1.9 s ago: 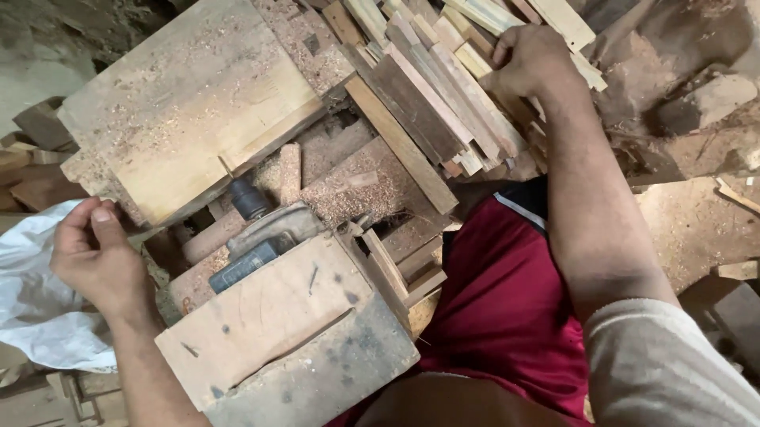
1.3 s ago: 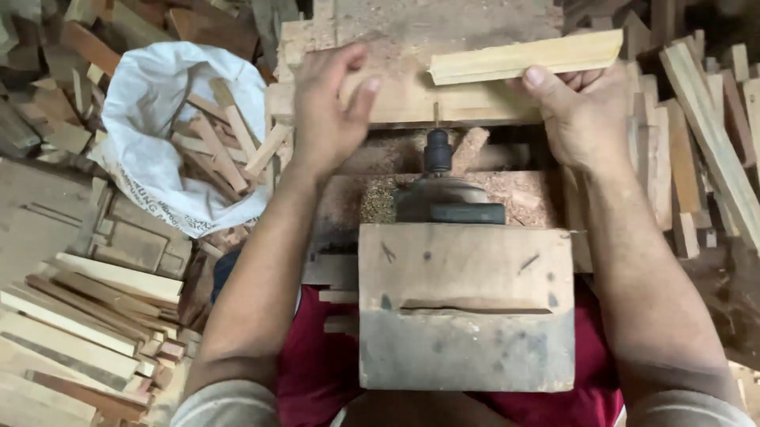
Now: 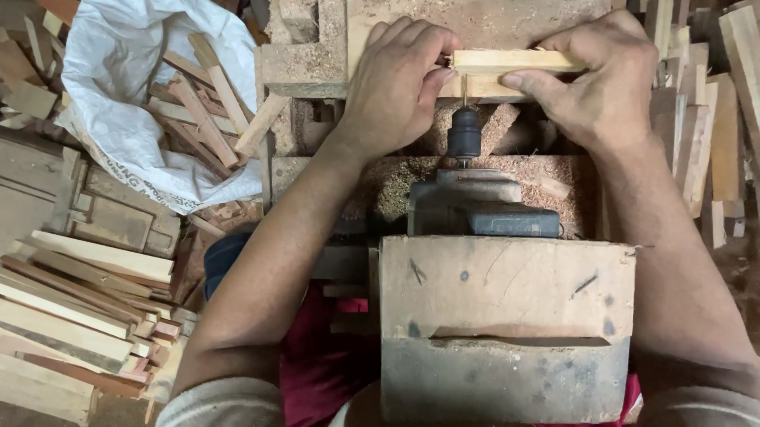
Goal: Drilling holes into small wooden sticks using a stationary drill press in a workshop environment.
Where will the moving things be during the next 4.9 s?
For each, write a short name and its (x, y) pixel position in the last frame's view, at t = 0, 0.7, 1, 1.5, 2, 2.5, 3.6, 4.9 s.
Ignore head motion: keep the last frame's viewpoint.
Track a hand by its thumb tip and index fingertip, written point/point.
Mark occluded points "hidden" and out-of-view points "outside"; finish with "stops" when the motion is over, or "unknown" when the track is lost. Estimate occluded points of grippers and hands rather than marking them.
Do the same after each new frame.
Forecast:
yellowish wooden stick: (518, 61) (517, 71) (519, 78) (512, 55) (505, 60) (483, 52) (459, 59) (432, 60)
left hand: (441, 75)/(453, 53) (437, 82)/(450, 67) (439, 90)/(456, 70) (418, 72)/(445, 46) (436, 73)/(437, 57) (418, 64)/(423, 43) (444, 67)/(433, 51) (444, 66)/(433, 50)
right hand: (501, 75)/(546, 64) (501, 90)/(540, 64) (508, 91)/(533, 60) (502, 76)/(528, 33) (499, 72)/(520, 50) (498, 64)/(524, 37) (492, 74)/(506, 52) (490, 70)/(499, 51)

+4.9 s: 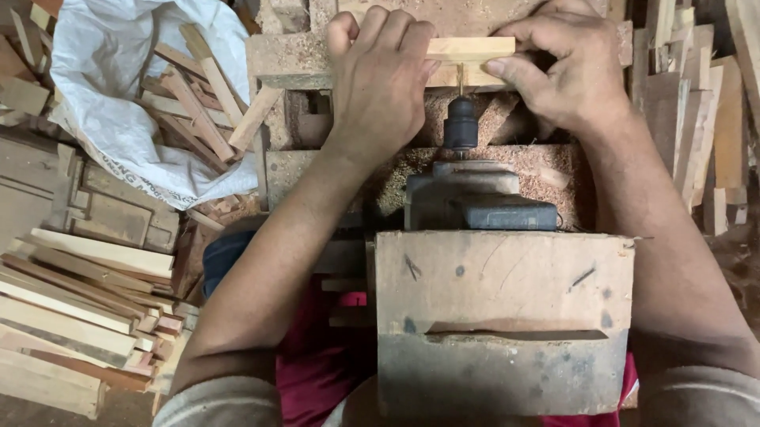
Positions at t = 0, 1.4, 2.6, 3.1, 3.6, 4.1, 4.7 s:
yellowish wooden stick: (425, 50) (396, 62) (192, 120) (194, 127) (197, 135) stops
pinkish wooden stick with a knot: hidden hidden hidden hidden hidden outside (531, 18)
left hand: (438, 56)/(426, 40) (421, 67)/(428, 52) (192, 104)/(177, 105) (279, 15)/outside (356, 24)/(373, 0) (352, 13)/outside (399, 38)/outside
right hand: (485, 59)/(495, 39) (474, 65)/(482, 49) (491, 36)/(502, 4) (711, 5)/(702, 6) (701, 134)/(721, 125) outside (603, 33)/outside

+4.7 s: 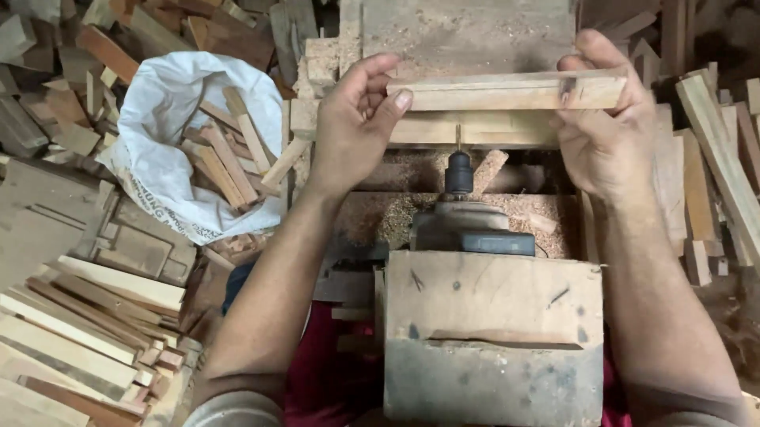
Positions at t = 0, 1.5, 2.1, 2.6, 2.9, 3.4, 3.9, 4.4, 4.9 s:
pinkish wooden stick with a knot: (507, 91) (500, 105) (503, 104) (507, 104) (504, 109) outside outside hidden hidden
pale cream wooden stick: hidden hidden hidden hidden hidden (670, 178) (678, 166) (492, 99) (511, 107)
left hand: (408, 102)/(398, 59) (433, 110)/(434, 97) (435, 107)/(438, 82) (432, 110)/(437, 81) (434, 112)/(436, 95) (420, 111)/(430, 75) (422, 111)/(430, 76) (437, 113)/(439, 72) (440, 117)/(456, 94)
right hand: (562, 104)/(584, 38) (512, 114)/(523, 94) (521, 115)/(531, 78) (546, 115)/(551, 76) (539, 126)/(545, 102) outside (675, 166)/(691, 166) (509, 107)/(510, 91) (514, 115)/(533, 96)

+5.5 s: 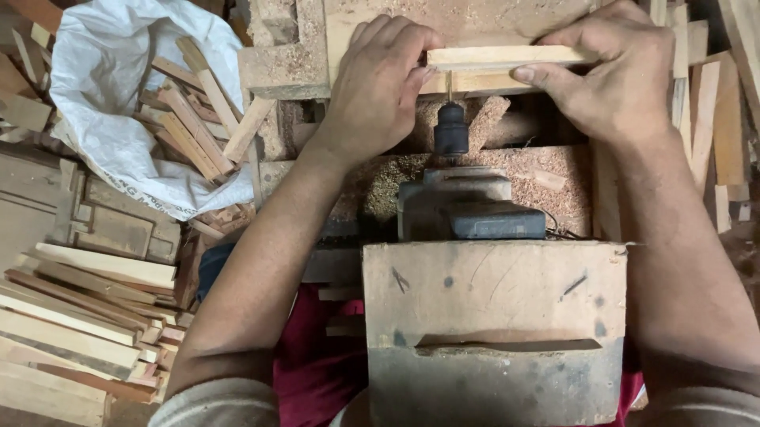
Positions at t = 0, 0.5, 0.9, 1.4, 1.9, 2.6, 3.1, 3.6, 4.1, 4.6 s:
pale cream wooden stick: (513, 57) (511, 73) (499, 41) (489, 43) (472, 53) (470, 54) (495, 52) (462, 39) (450, 53) (431, 41)
left hand: (420, 72)/(435, 53) (423, 88)/(430, 74) (412, 50)/(423, 31) (413, 56)/(414, 20) (385, 72)/(388, 46) (376, 70)/(386, 50) (404, 71)/(413, 50) (397, 52)/(407, 19) (423, 61)/(411, 50) (406, 53)/(395, 31)
right hand: (515, 66)/(542, 41) (514, 77)/(533, 56) (509, 57)/(532, 12) (508, 54)/(519, 22) (492, 63)/(506, 38) (490, 64)/(502, 37) (515, 61)/(528, 35) (493, 54)/(507, 15) (490, 57)/(500, 39) (492, 45)/(498, 23)

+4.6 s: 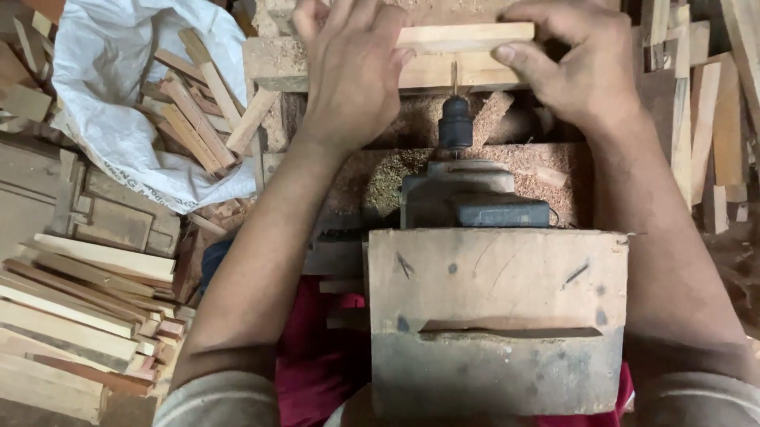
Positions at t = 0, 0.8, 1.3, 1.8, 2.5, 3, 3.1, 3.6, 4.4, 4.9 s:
pale cream wooden stick: (437, 39) (428, 56) (394, 54) (393, 64) (139, 76) (171, 122) (193, 148) stops
thin whitish wooden stick: hidden hidden hidden hidden hidden hidden hidden (691, 20) outside (482, 53)
left hand: (412, 51)/(402, 28) (428, 65)/(423, 51) (433, 59)/(424, 43) (420, 69)/(426, 48) (170, 76)/(161, 72) (199, 134)/(188, 123) (197, 114)/(198, 123) (329, 40)/(323, 14) (335, 26)/(333, 15) (422, 58)/(431, 35)
right hand: (497, 44)/(504, 23) (486, 68)/(497, 43) (472, 58)/(481, 40) (472, 70)/(481, 45) (462, 59)/(468, 30) (474, 52)/(472, 30) (476, 47)/(477, 29) (686, 17)/outside outside (476, 77)/(485, 53)

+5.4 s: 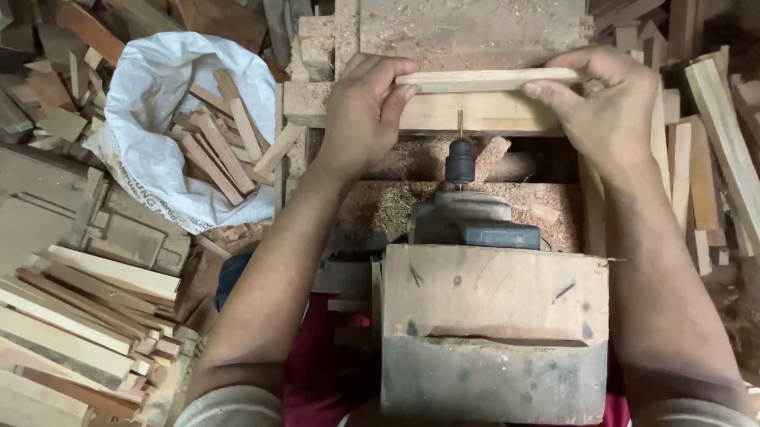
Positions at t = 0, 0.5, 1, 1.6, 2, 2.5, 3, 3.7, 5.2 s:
thin whitish wooden stick: (489, 81) (556, 54) (506, 95) (507, 101) (507, 105) (500, 93) (491, 100) (487, 92) (467, 102)
left hand: (412, 87)/(415, 69) (422, 80)/(418, 48) (441, 99)/(443, 89) (438, 107)/(446, 93) (437, 110)/(447, 98) (440, 97)/(450, 78) (437, 102)/(433, 100) (411, 93)/(407, 93) (437, 105)/(437, 95)
right hand: (523, 83)/(542, 69) (563, 68)/(576, 41) (508, 101)/(527, 87) (508, 111)/(533, 92) (508, 114)/(532, 94) (501, 100)/(515, 90) (488, 108)/(511, 92) (503, 103)/(520, 83) (481, 110)/(496, 97)

